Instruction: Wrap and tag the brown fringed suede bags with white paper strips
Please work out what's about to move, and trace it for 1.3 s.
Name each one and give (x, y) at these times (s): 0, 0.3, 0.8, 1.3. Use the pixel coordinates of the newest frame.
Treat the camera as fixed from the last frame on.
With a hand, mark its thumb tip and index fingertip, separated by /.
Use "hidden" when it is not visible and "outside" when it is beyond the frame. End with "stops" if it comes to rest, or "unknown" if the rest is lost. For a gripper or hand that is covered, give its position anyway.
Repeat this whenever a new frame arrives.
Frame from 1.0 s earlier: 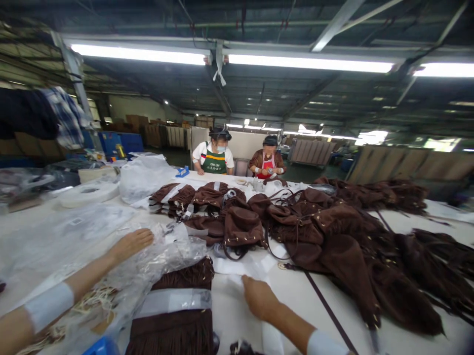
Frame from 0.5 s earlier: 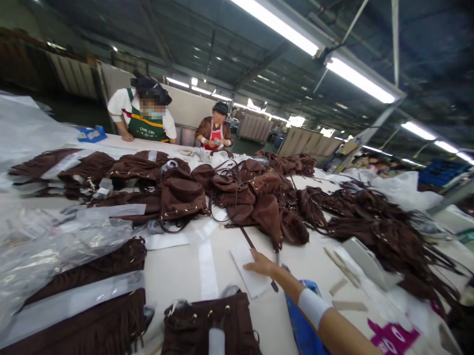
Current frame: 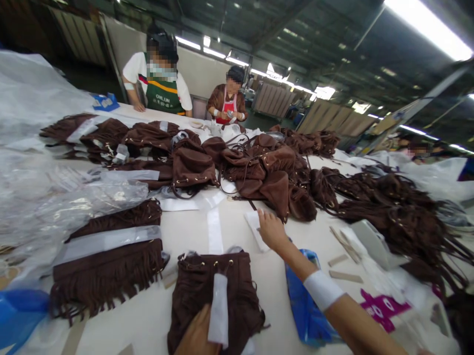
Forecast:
brown fringed suede bag: (201, 283) (206, 302) (218, 312) (219, 309)
right hand: (259, 232)/(256, 216) (234, 306)/(215, 281) (258, 311)/(256, 279) (267, 337)/(249, 320)

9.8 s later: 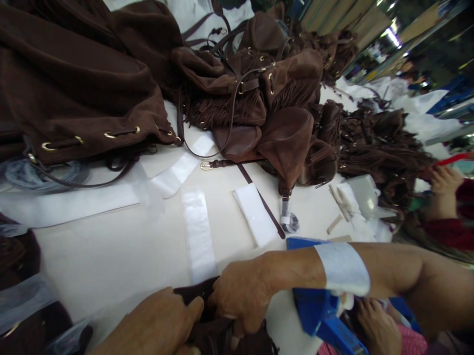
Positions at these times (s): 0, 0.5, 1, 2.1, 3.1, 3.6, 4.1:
brown fringed suede bag: (218, 330) (217, 334) (214, 334) outside outside outside outside
left hand: (189, 329)/(198, 320) (194, 327)/(189, 337) (185, 319)/(197, 307) outside/(211, 346) outside outside outside

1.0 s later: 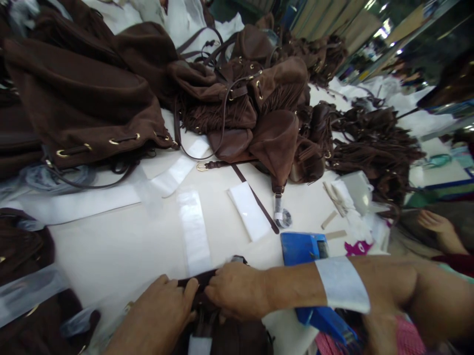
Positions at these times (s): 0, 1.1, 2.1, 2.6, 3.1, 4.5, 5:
brown fringed suede bag: (211, 320) outside outside outside outside hidden hidden
left hand: (184, 306)/(195, 297) outside/(208, 331) outside/(235, 346) outside/(230, 341) outside/(232, 348) unknown

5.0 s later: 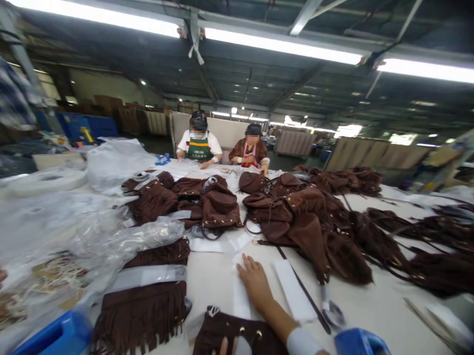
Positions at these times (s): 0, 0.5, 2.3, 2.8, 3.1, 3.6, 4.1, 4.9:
small translucent paper piece: hidden hidden (243, 256) (248, 256) (249, 252) (256, 351) outside (252, 354)
right hand: (246, 275)/(239, 266) outside/(244, 333) (244, 263)/(245, 253) (250, 247)/(250, 246) (255, 245)/(255, 244) outside/(275, 317) outside outside

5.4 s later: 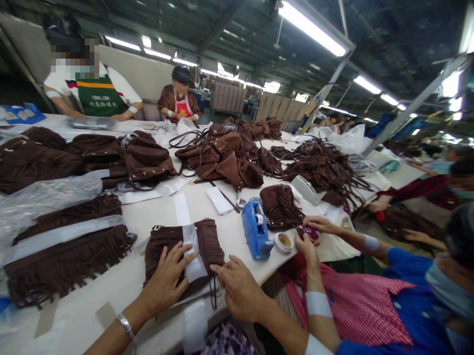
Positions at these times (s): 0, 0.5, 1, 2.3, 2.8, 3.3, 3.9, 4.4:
long white paper strip: (182, 209) (182, 209) (182, 209) (195, 331) (202, 344) (198, 332) (194, 274) (193, 277)
right hand: (230, 296)/(209, 271) (200, 286)/(191, 277) (194, 291)/(189, 284) (200, 340)/(204, 341) (205, 339)/(194, 347) (212, 331)/(195, 335) (194, 254)/(194, 254) (198, 254)/(196, 248)

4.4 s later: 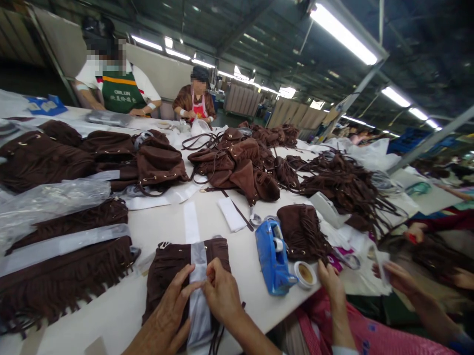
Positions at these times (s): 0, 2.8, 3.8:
long white paper strip: (199, 308) (199, 299) (203, 299)
left hand: (183, 316)/(199, 282) (195, 305)/(201, 285) (197, 304)/(200, 284)

